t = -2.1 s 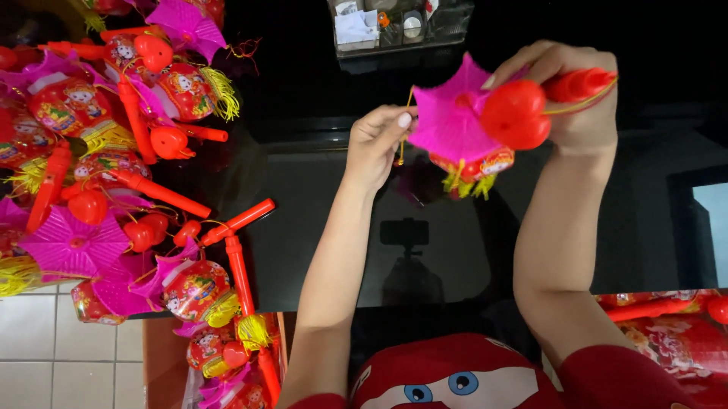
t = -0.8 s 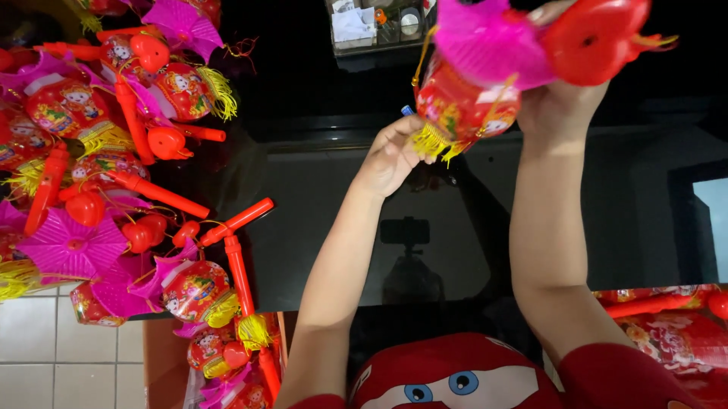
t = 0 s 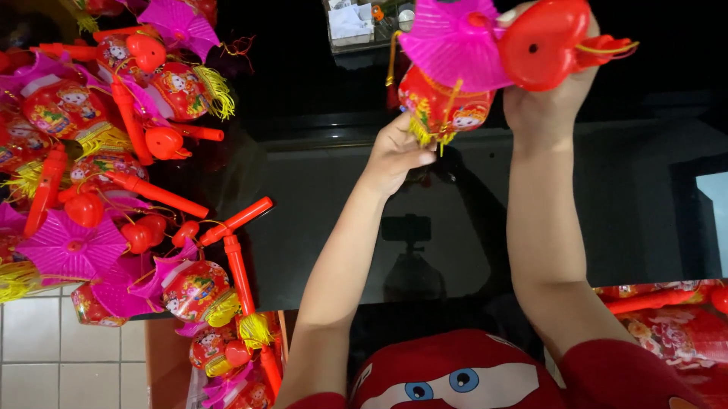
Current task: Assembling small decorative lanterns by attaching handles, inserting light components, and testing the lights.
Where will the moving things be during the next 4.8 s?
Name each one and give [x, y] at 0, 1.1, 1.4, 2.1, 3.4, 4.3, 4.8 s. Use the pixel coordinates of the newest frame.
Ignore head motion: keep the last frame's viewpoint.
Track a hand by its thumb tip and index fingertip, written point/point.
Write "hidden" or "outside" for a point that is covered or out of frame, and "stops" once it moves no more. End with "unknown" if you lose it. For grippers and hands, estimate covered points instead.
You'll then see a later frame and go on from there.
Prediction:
red lantern with pink roof: [448, 89] [462, 143] [467, 148] [389, 104] [450, 143] [453, 139] [461, 170]
red plastic handle tube: [594, 52] hidden hidden [494, 80] [525, 64] [521, 53] [532, 91]
left hand: [431, 156]/[435, 116] [428, 174]/[439, 161] [421, 165]/[425, 154] [395, 136]/[383, 86] [416, 148]/[421, 118] [387, 150]/[390, 142] [393, 132]/[412, 111]
right hand: [519, 34]/[536, 20] [521, 75]/[512, 71] [525, 73]/[508, 82] [451, 70]/[452, 47] [488, 103]/[482, 98] [503, 114]/[486, 95] [503, 131]/[490, 133]

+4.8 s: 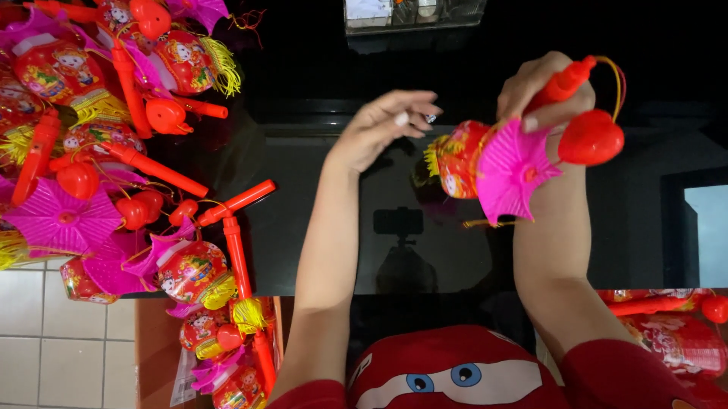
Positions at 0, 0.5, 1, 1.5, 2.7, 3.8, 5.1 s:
red lantern with pink roof: [478, 162] [455, 153] [379, 95] [373, 97] [395, 109] [412, 119] [453, 130]
red plastic handle tube: [560, 85] [525, 61] [513, 73] [497, 43] [476, 83] [486, 120] [538, 81]
left hand: [410, 119]/[430, 98] [430, 178]/[463, 121] [352, 113]/[411, 79] [334, 110]/[404, 78] [342, 110]/[422, 103] [374, 105]/[420, 105] [440, 168]/[426, 105]
right hand: [524, 125]/[512, 126] [484, 101]/[476, 84] [492, 56]/[473, 39] [478, 47]/[493, 17] [482, 82]/[449, 77] [499, 115]/[469, 129] [507, 115]/[503, 120]

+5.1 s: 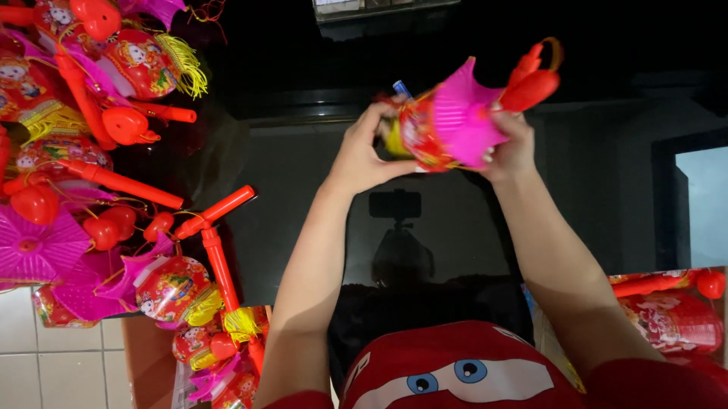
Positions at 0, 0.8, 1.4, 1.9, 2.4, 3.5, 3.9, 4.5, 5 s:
red lantern with pink roof: [436, 128] [430, 156] [336, 124] [262, 131] stops
red plastic handle tube: [524, 68] [489, 79] [451, 118] [447, 133] [434, 130] [416, 130] stops
left hand: [425, 169]/[406, 103] [434, 204]/[431, 120] [329, 109]/[311, 118] [429, 127]/[414, 99] [396, 120]/[406, 98] [380, 105]/[381, 112] [378, 105]/[381, 112] [376, 105]/[382, 107] [383, 108]/[387, 107]
right hand: [493, 107]/[490, 112] [469, 117]/[462, 107] [454, 111]/[440, 99] [456, 123]/[439, 126] [456, 124]/[452, 156] [439, 139]/[449, 146] [442, 136]/[449, 155] [444, 138]/[447, 147] [448, 135]/[453, 158]

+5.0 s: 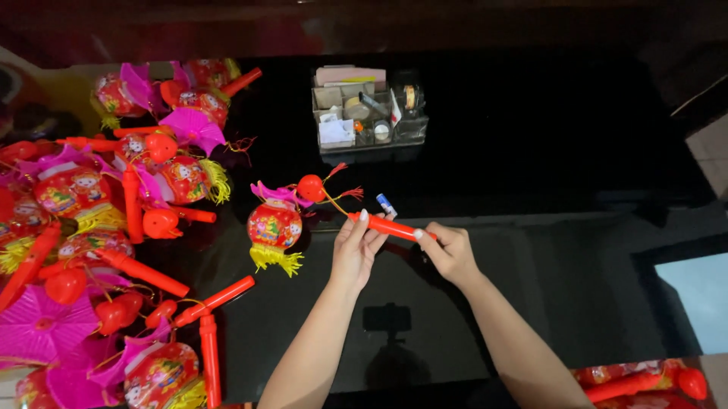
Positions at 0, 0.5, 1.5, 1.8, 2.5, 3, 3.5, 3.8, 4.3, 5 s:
red plastic handle tube: [396, 229] [397, 230] [408, 208] [371, 219] [372, 212] [382, 218] [373, 215] [373, 216] [379, 215] [409, 217]
blue and white battery: [386, 204] [386, 204] [386, 204] [386, 204] [395, 191] [390, 211] hidden hidden hidden hidden
orange and black battery: [358, 127] [358, 127] [358, 127] [358, 127] [358, 127] [358, 127] [360, 128] [365, 126] [381, 203] hidden
left hand: [367, 213]/[370, 212] [361, 210]/[366, 212] [350, 212]/[352, 212] [372, 218]/[358, 215] [381, 220]/[356, 221] [392, 226]/[367, 226] [383, 226]/[358, 221] [383, 226]/[359, 221] [388, 227]/[362, 223] [352, 204]/[361, 205]
right hand: [417, 233]/[423, 252] [411, 240]/[418, 233] [419, 230]/[419, 210] [389, 238]/[389, 223] [398, 195]/[391, 182] [388, 220]/[383, 183] [358, 133]/[365, 125] [361, 125]/[363, 122] [382, 190]/[376, 188] [412, 207]/[403, 198]

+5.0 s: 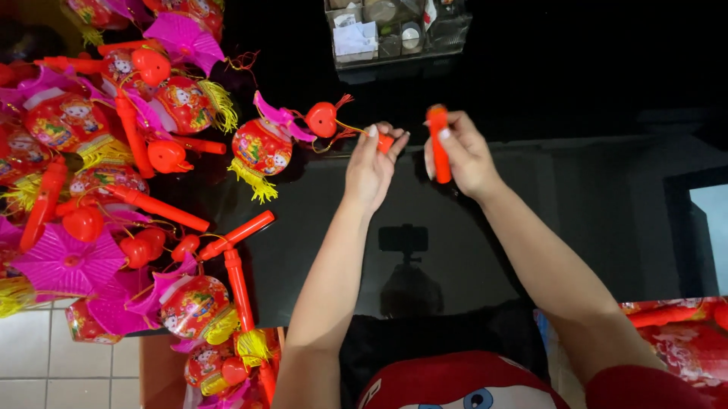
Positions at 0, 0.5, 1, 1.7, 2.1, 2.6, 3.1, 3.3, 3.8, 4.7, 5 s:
red lantern with pink roof: [263, 145] [263, 145] [263, 145] [263, 145] [263, 145] [263, 145] [263, 145] [263, 145] [263, 145] [305, 143] [365, 144]
red plastic handle tube: [439, 144] [406, 159] [402, 160] [409, 152] [406, 151] [414, 155] [415, 155] [419, 164] [412, 165] [458, 146] [471, 142]
left hand: [373, 131]/[383, 131] [374, 130]/[375, 113] [371, 130]/[381, 132] [381, 135]/[382, 124] [387, 138]/[385, 123] [388, 138]/[386, 121] [390, 141]/[387, 122] [394, 146]/[391, 125] [391, 145]/[387, 125] [404, 159]/[399, 155] [389, 163]/[334, 106]
right hand: [443, 132]/[432, 122] [404, 164]/[399, 145] [404, 162]/[407, 158] [411, 157]/[413, 148] [412, 161]/[409, 146] [411, 168]/[413, 139] [406, 168]/[414, 148] [423, 144]/[417, 169] [412, 163]/[403, 161] [458, 130]/[450, 148] [470, 131]/[454, 133]

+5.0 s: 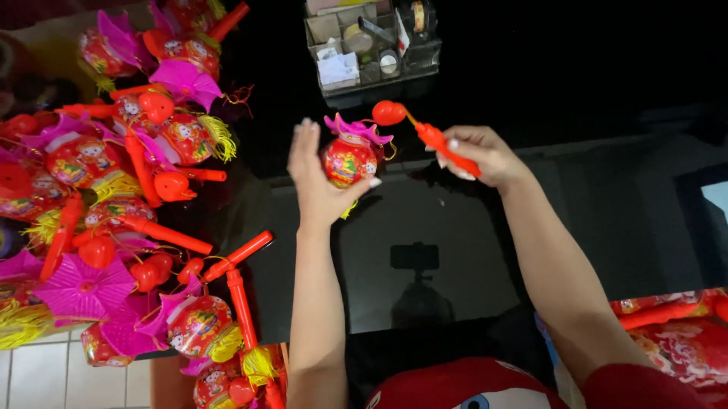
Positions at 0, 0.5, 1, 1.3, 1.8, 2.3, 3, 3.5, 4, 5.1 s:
red lantern with pink roof: [349, 160] [347, 144] [345, 144] [347, 144] [340, 180] [364, 156] [357, 142] [338, 151] stops
red plastic handle tube: [450, 152] [437, 147] [435, 148] [438, 147] [441, 154] [438, 154] [431, 145] [425, 151] [427, 167] [422, 150]
left hand: [374, 176]/[318, 127] [370, 159]/[324, 130] [362, 158]/[324, 133] [362, 167]/[320, 130] [359, 187]/[325, 132] [382, 207]/[355, 149] [366, 162]/[343, 145] [427, 187]/[407, 163] [402, 171]/[399, 153] [386, 163]/[382, 149]
right hand: [448, 142]/[434, 145] [440, 128]/[425, 145] [437, 130]/[420, 143] [442, 130]/[423, 140] [448, 141]/[426, 149] [444, 141]/[423, 146] [434, 133]/[417, 134] [428, 147]/[413, 137] [446, 163]/[439, 175] [446, 141]/[446, 156]

